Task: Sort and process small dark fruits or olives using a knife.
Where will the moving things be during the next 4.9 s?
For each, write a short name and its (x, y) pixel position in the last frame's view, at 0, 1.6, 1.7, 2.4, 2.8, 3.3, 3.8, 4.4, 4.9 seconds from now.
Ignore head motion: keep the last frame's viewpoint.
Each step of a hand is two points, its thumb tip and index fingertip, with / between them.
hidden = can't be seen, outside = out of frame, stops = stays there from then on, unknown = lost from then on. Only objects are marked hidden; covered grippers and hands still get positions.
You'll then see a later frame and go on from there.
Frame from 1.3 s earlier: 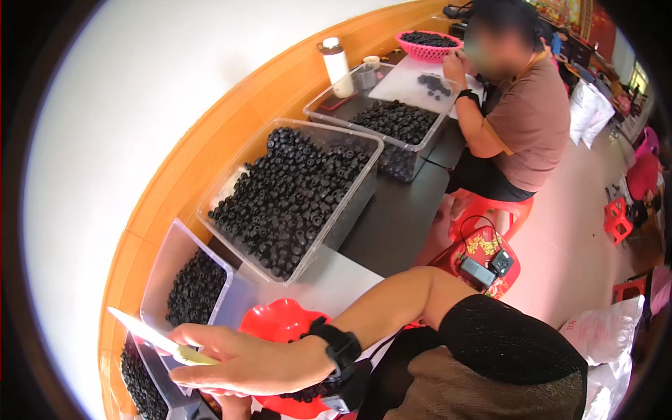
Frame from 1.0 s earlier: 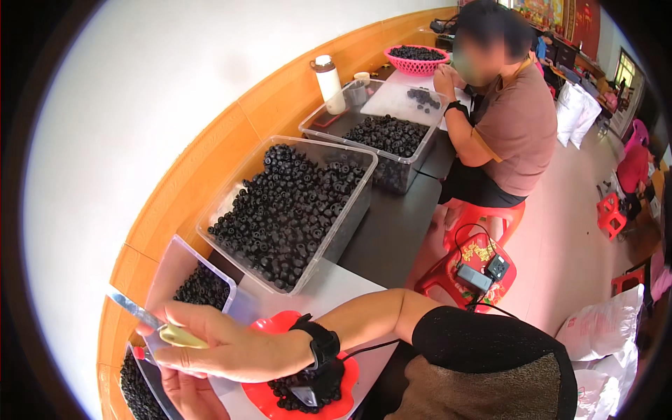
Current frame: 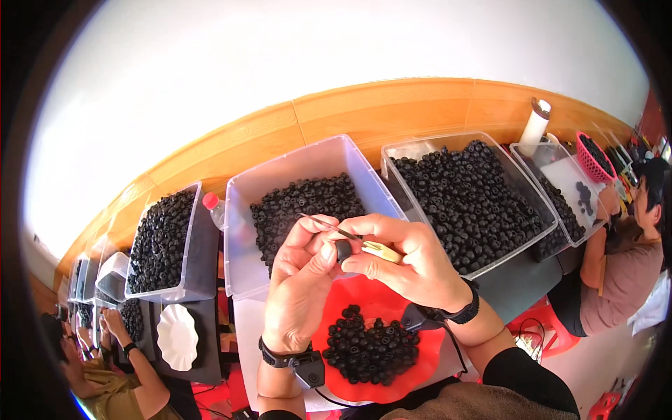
small knife with pale yellow handle: (359, 241) (354, 210) (355, 218) (340, 241) (341, 244) (350, 234) (350, 257) (377, 219) (377, 215)
black olive: (342, 249) (322, 221) (318, 221) (311, 224) (310, 228) (319, 240) (343, 241) (343, 247) (326, 234)
left hand: (330, 246)/(332, 223) (310, 221)/(328, 208) (307, 222)/(325, 207) (293, 227)/(305, 219) (293, 234)/(295, 209) (310, 240)/(292, 195) (331, 241)/(344, 235) (337, 241)/(354, 237) (313, 231)/(330, 237)
right hand: (346, 264)/(339, 237) (362, 230)/(364, 207) (359, 234)/(360, 210) (342, 258)/(352, 231) (344, 262)/(351, 234) (347, 256)/(351, 229) (349, 257)/(345, 233) (353, 246)/(345, 239) (362, 233)/(355, 219)

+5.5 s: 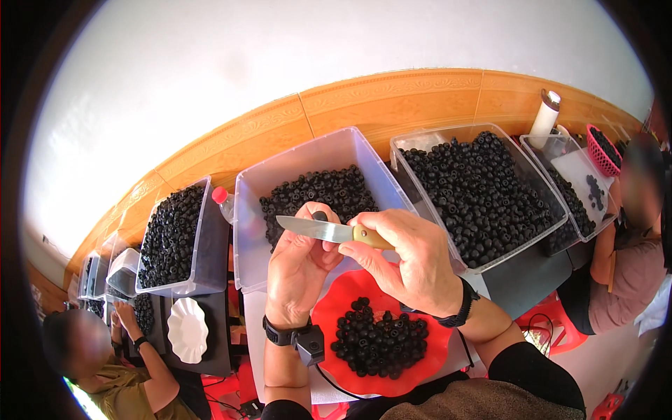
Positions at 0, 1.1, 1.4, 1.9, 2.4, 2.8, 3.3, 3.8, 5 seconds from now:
small knife with pale yellow handle: (348, 233) (352, 232) (364, 206) (350, 235) (350, 235) (349, 233) (348, 233) (365, 206) (367, 211)
black olive: (319, 218) (321, 220) (335, 251) (320, 219) (322, 219) (322, 218) (322, 216) (311, 221) (351, 243)
left hand: (307, 223)/(323, 222) (312, 224)/(325, 217) (323, 248)/(331, 237) (310, 222)/(323, 217) (310, 223)/(328, 228) (313, 220)/(328, 228) (313, 222)/(329, 219) (304, 220)/(320, 220) (354, 268)/(340, 242)
right hand: (347, 249)/(363, 230) (348, 247)/(365, 231) (360, 224)/(374, 215) (346, 251)/(363, 232) (345, 252)/(365, 234) (344, 249)/(364, 234) (345, 248)/(363, 233) (361, 221)/(373, 214) (363, 230)/(352, 251)

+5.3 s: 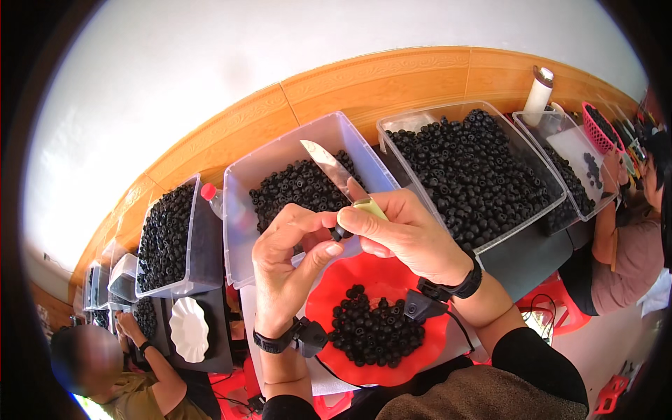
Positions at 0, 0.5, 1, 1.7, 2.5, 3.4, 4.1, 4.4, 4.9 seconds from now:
small knife with pale yellow handle: (357, 196) (360, 197) (358, 191) (379, 177) (410, 159) (476, 162) (422, 170) (388, 193) (377, 203)
black olive: (341, 230) (342, 228) (338, 220) (317, 197) hidden hidden hidden hidden hidden
black olive: hidden hidden hidden hidden hidden hidden hidden (351, 275) (345, 221)
left hand: (344, 247)/(335, 220) (334, 235)/(338, 213) (332, 223)/(330, 209) (310, 206)/(307, 194) (298, 280)/(279, 273) (351, 292)/(354, 286) (346, 304)/(357, 288) (358, 289)/(340, 245) (334, 228)/(342, 207)
right hand: (346, 210)/(360, 246) (347, 212)/(344, 242) (342, 207)/(363, 228) (356, 194)/(357, 217) (370, 179)/(365, 207) (433, 170)/(402, 201) (386, 193)/(376, 221) (358, 226)/(360, 235) (348, 235)/(345, 220)

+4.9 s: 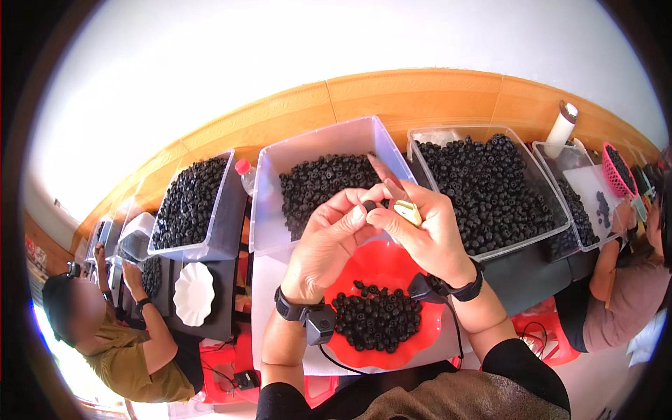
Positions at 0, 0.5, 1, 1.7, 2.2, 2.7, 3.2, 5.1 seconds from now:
small knife with pale yellow handle: (399, 196) (389, 183) (362, 217) (365, 216) (378, 205) (367, 218) (383, 198) (416, 180)
black olive: (370, 207) (344, 200) (341, 201) (341, 202) (340, 209) (342, 204) (340, 212) hidden
left hand: (359, 211)/(368, 196) (336, 205)/(346, 194) (332, 204)/(343, 190) (328, 207)/(331, 200) (329, 207)/(331, 204) (327, 208)/(332, 198) (331, 209)/(331, 209) (339, 235)/(336, 232)
right hand: (371, 219)/(370, 206) (382, 202)/(388, 192) (360, 232)/(376, 213) (366, 230)/(378, 211) (374, 217)/(389, 206) (364, 233)/(381, 219) (378, 210)/(392, 202) (388, 202)/(392, 211)

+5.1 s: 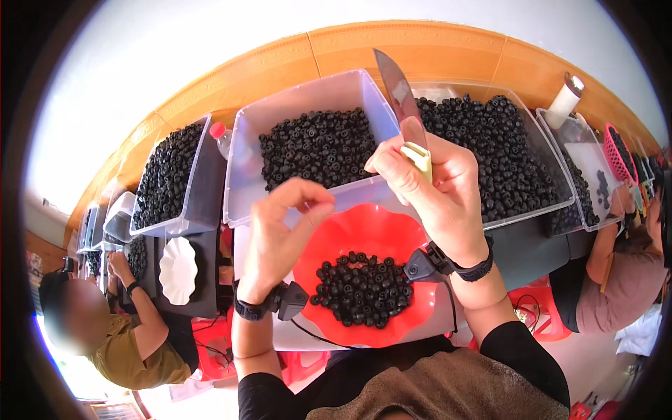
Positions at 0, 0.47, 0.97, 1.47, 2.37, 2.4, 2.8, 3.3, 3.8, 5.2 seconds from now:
small knife with pale yellow handle: (413, 136) (394, 147) (358, 161) (370, 158) (376, 148) (375, 147) (340, 178) (341, 173) (343, 168) (342, 165)
black olive: hidden hidden hidden (334, 269) (319, 148) (315, 147) (313, 150) (310, 152) (311, 151) hidden
left hand: (322, 202)/(319, 198) (321, 278)/(337, 260) (328, 281)/(339, 259) (333, 276)/(338, 255) (310, 155)/(321, 135) (305, 154)/(316, 133) (288, 154)/(309, 134) (290, 164)/(307, 137) (294, 162)/(306, 134) (312, 169)/(316, 144)
right hand: (377, 163)/(383, 174) (368, 171)/(369, 179) (350, 182)/(363, 192) (352, 171)/(354, 176) (354, 171)/(352, 144) (354, 170)/(354, 144) (334, 195)/(351, 173) (336, 190)/(358, 173) (339, 188)/(360, 170) (335, 182)/(338, 158)

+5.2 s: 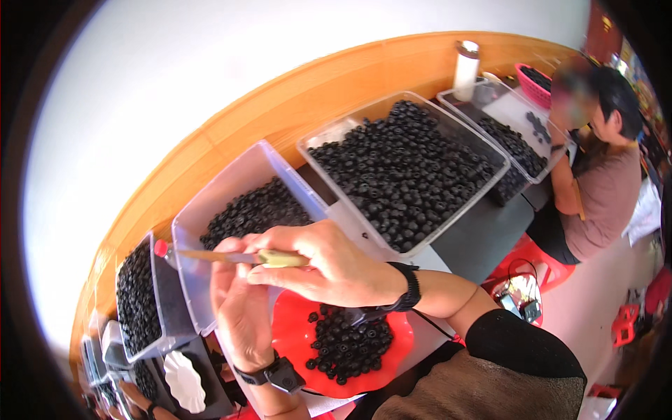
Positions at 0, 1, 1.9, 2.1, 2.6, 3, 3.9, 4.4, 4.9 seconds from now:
small knife with pale yellow handle: (257, 257) (242, 256) hidden hidden (272, 234) (280, 229) (286, 207) (288, 208) (279, 212)
black olive: hidden hidden hidden hidden hidden (269, 241) (279, 208) (278, 211) (268, 225)
left hand: (237, 269)/(234, 241) (173, 368)/(165, 372) (231, 257)/(221, 273) (241, 275)/(231, 282) outside outside outside outside outside
right hand: (257, 275)/(252, 252) (253, 280)/(262, 265) (237, 260)/(256, 250) (245, 285)/(253, 252) (254, 262)/(267, 260) (262, 242)/(262, 230) (282, 194)/(271, 214) (282, 198)/(271, 214) (269, 214)/(259, 232)

